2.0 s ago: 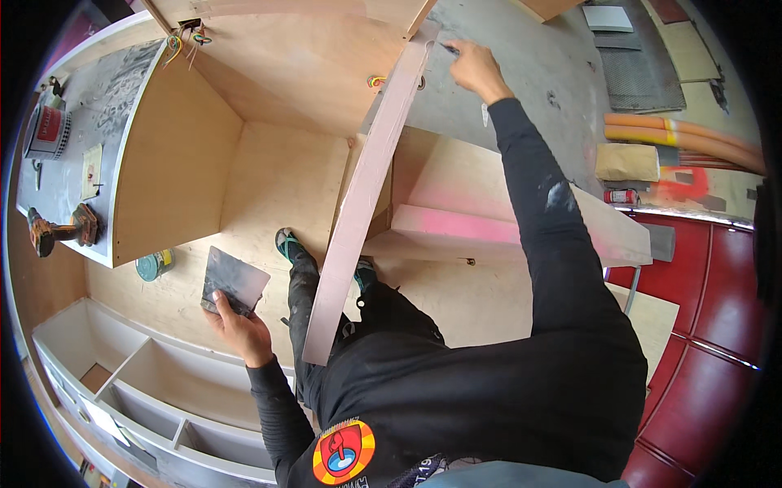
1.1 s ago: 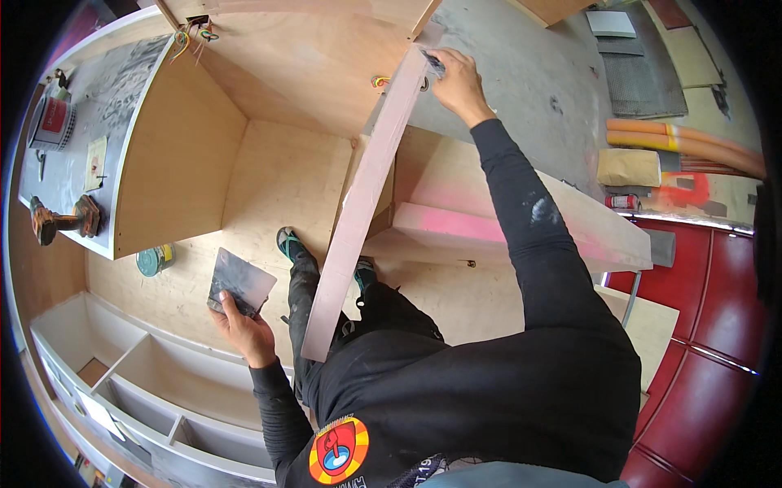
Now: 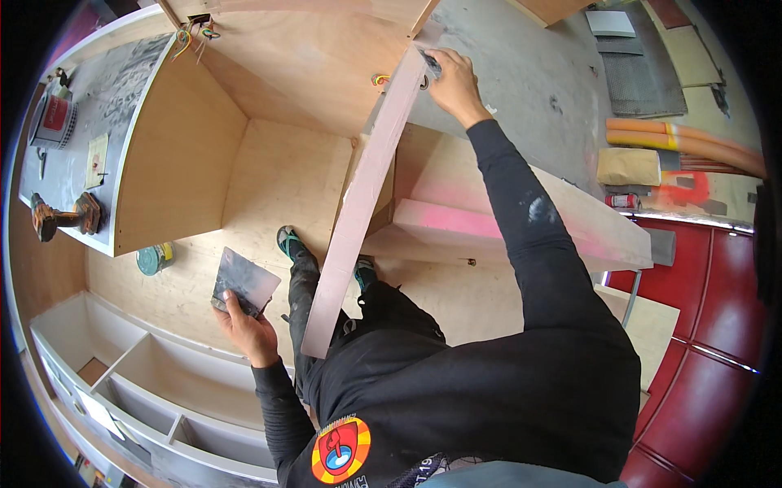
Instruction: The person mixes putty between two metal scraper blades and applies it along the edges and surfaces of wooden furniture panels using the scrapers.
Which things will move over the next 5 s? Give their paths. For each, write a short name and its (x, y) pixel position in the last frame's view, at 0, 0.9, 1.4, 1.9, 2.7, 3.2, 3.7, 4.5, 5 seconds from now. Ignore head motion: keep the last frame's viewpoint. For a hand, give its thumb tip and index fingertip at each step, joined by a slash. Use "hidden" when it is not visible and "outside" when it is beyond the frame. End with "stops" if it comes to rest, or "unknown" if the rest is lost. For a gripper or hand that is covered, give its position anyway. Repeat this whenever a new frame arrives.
metal scraper blade: (246, 283) (245, 278) (288, 222) (221, 275) (337, 187) (268, 247) (264, 380) (296, 404) (295, 400)
metal scraper blade: (430, 63) (423, 82) (353, 200) (437, 53) (414, 171) (355, 233) (345, 353) (375, 374) (430, 202)
left hand: (224, 293)/(224, 285) (224, 290)/(222, 280) (257, 233)/(264, 213) (201, 288)/(204, 263) (314, 189)/(309, 178) (234, 268)/(227, 248) (253, 401)/(241, 376) (285, 425)/(272, 415) (281, 419)/(270, 410)
right hand: (442, 79)/(429, 57) (442, 97)/(423, 81) (389, 217)/(356, 204) (437, 67)/(436, 50) (434, 192)/(406, 171) (373, 277)/(353, 241) (363, 371)/(341, 358) (395, 372)/(377, 370) (439, 232)/(424, 213)

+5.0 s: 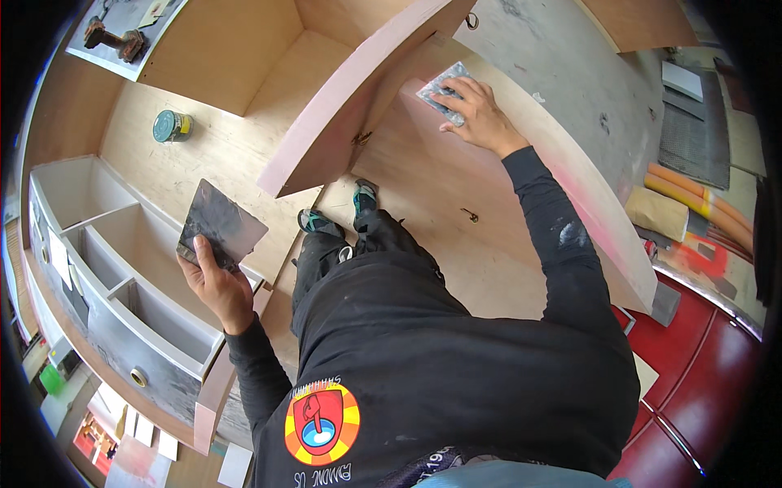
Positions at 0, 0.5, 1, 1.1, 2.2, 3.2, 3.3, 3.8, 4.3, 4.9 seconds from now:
metal scraper blade: (222, 226) (232, 225) (238, 226) (239, 224) (313, 179) (244, 198) (239, 196) (225, 199) (228, 215) (231, 266)
metal scraper blade: (445, 93) (432, 99) (430, 98) (436, 103) (362, 176) (321, 200) (311, 213) (303, 240) (342, 211) (397, 145)
left hand: (198, 239)/(192, 225) (207, 240)/(205, 227) (213, 239)/(211, 226) (214, 237)/(213, 224) (294, 183)/(296, 165) (218, 203)/(223, 193) (218, 205)/(224, 195) (208, 213)/(212, 198) (211, 222)/(213, 210) (214, 270)/(217, 262)
right hand: (447, 129)/(436, 99) (453, 107)/(428, 94) (452, 99)/(430, 93) (455, 100)/(434, 94) (391, 207)/(358, 189) (333, 209)/(328, 175) (316, 222)/(309, 192) (321, 233)/(311, 213) (360, 213)/(353, 184) (387, 149)/(404, 129)

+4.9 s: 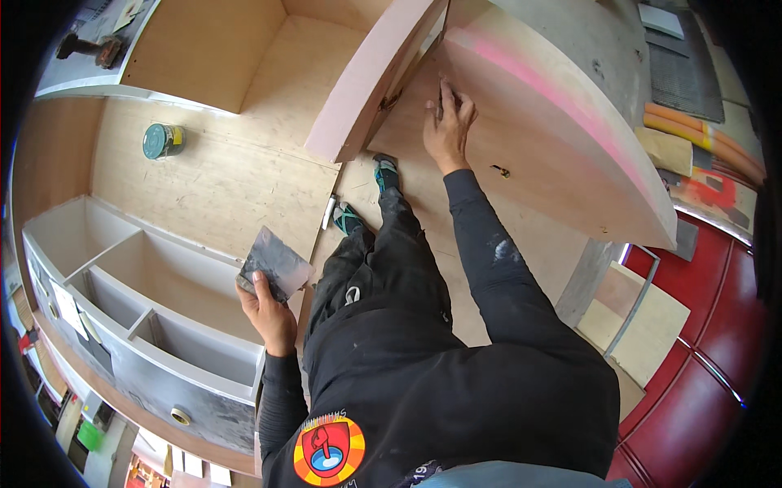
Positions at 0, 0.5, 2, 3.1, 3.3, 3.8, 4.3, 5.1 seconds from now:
metal scraper blade: (275, 265) (278, 277) (289, 271) (328, 184) (337, 193) (320, 202) (288, 254) (295, 262)
metal scraper blade: (440, 100) (459, 83) (457, 78) (419, 234) (410, 234) (416, 212) (446, 103) (466, 78)
left hand: (255, 274)/(256, 264) (258, 283)/(257, 273) (269, 275)/(272, 265) (300, 198)/(299, 187) (319, 206)/(312, 191) (303, 218)/(300, 200) (266, 263)/(267, 252) (277, 271)/(277, 262)
right hand: (430, 105)/(445, 82) (428, 101)/(432, 77) (424, 96)/(427, 70) (439, 224)/(419, 203) (429, 219)/(409, 200) (442, 204)/(418, 174) (447, 118)/(449, 94) (432, 100)/(436, 78)

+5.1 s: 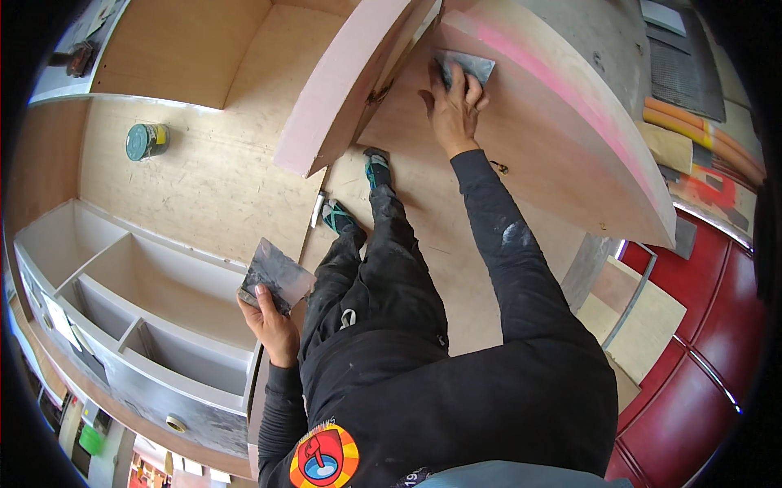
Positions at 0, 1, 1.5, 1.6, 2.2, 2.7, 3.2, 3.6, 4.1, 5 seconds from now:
metal scraper blade: (276, 277) (279, 279) (278, 280) (277, 281) (320, 251) (382, 282) (460, 322) (472, 352) (535, 306) (607, 325)
metal scraper blade: (464, 70) (460, 70) (457, 78) (458, 74) (349, 279) (434, 276) (548, 335) (502, 332) (563, 299) (603, 332)
left hand: (257, 288)/(257, 277) (259, 289)/(260, 277) (255, 289)/(259, 279) (256, 288)/(261, 279) (305, 263)/(305, 250) (351, 299)/(348, 282) (444, 338)/(438, 324) (462, 364)/(454, 352) (518, 324)/(517, 305) (595, 337)/(597, 329)
right hand: (425, 93)/(430, 69) (417, 86)/(424, 61) (412, 96)/(420, 71) (413, 98)/(420, 72) (365, 314)/(345, 291) (445, 297)/(437, 278) (538, 350)/(544, 339) (508, 345)/(497, 342) (558, 318)/(559, 300) (576, 346)/(596, 345)

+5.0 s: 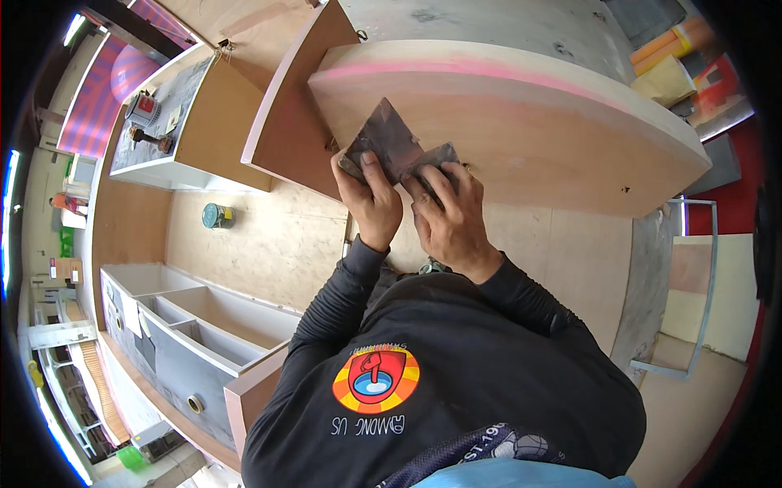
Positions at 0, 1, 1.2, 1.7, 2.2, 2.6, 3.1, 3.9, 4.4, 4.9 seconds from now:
metal scraper blade: (382, 144) (355, 141) (347, 149) (376, 180) (322, 159) (383, 210) (360, 172) (389, 180) (390, 172) (400, 184)
metal scraper blade: (431, 168) (399, 170) (389, 172) (385, 146) (331, 219) (361, 135) (427, 178) (447, 135) (434, 147) (445, 223)
left hand: (374, 158)/(366, 149) (350, 163)/(339, 154) (348, 171)/(339, 161) (367, 190)/(359, 180) (324, 147)/(354, 147) (361, 173)/(391, 167) (340, 176)/(351, 161) (368, 183)/(377, 171) (388, 174)/(381, 167) (396, 179)/(390, 171)
right hand: (422, 203)/(408, 175) (397, 214)/(388, 184) (390, 210)/(381, 180) (398, 171)/(381, 147) (355, 259)/(328, 241) (385, 181)/(364, 156) (445, 149)/(433, 150) (454, 131)/(450, 129) (438, 162)/(434, 155) (442, 211)/(440, 191)

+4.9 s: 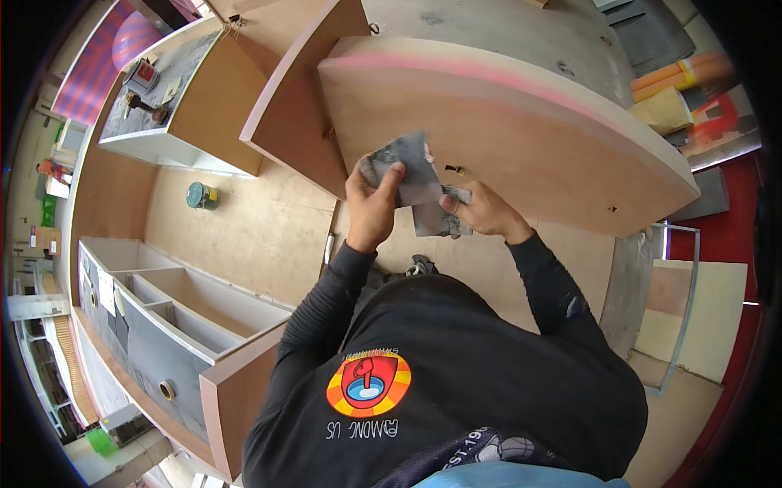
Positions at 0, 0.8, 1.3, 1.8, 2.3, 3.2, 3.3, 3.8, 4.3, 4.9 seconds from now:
metal scraper blade: (403, 170) (409, 200) (425, 202) (516, 237) (572, 302) (397, 226) (377, 224) (266, 273) (282, 267) (282, 219)
metal scraper blade: (441, 213) (504, 183) (464, 231) (514, 311) (606, 356) (561, 205) (548, 240) (400, 204) (465, 222) (383, 196)
left hand: (400, 163)/(394, 156) (399, 190)/(404, 190) (418, 206)/(412, 192) (500, 226)/(506, 220) (572, 286)/(573, 285) (384, 228)/(393, 227) (365, 226)/(372, 227) (265, 268)/(278, 282) (278, 269)/(290, 276) (271, 238)/(279, 228)
right hand: (440, 201)/(439, 182) (511, 187)/(506, 175) (459, 244)/(470, 226) (526, 317)/(525, 305) (606, 370)/(606, 363) (561, 245)/(548, 204) (507, 272)/(498, 205) (405, 209)/(409, 205) (460, 222)/(461, 221) (383, 193)/(387, 193)

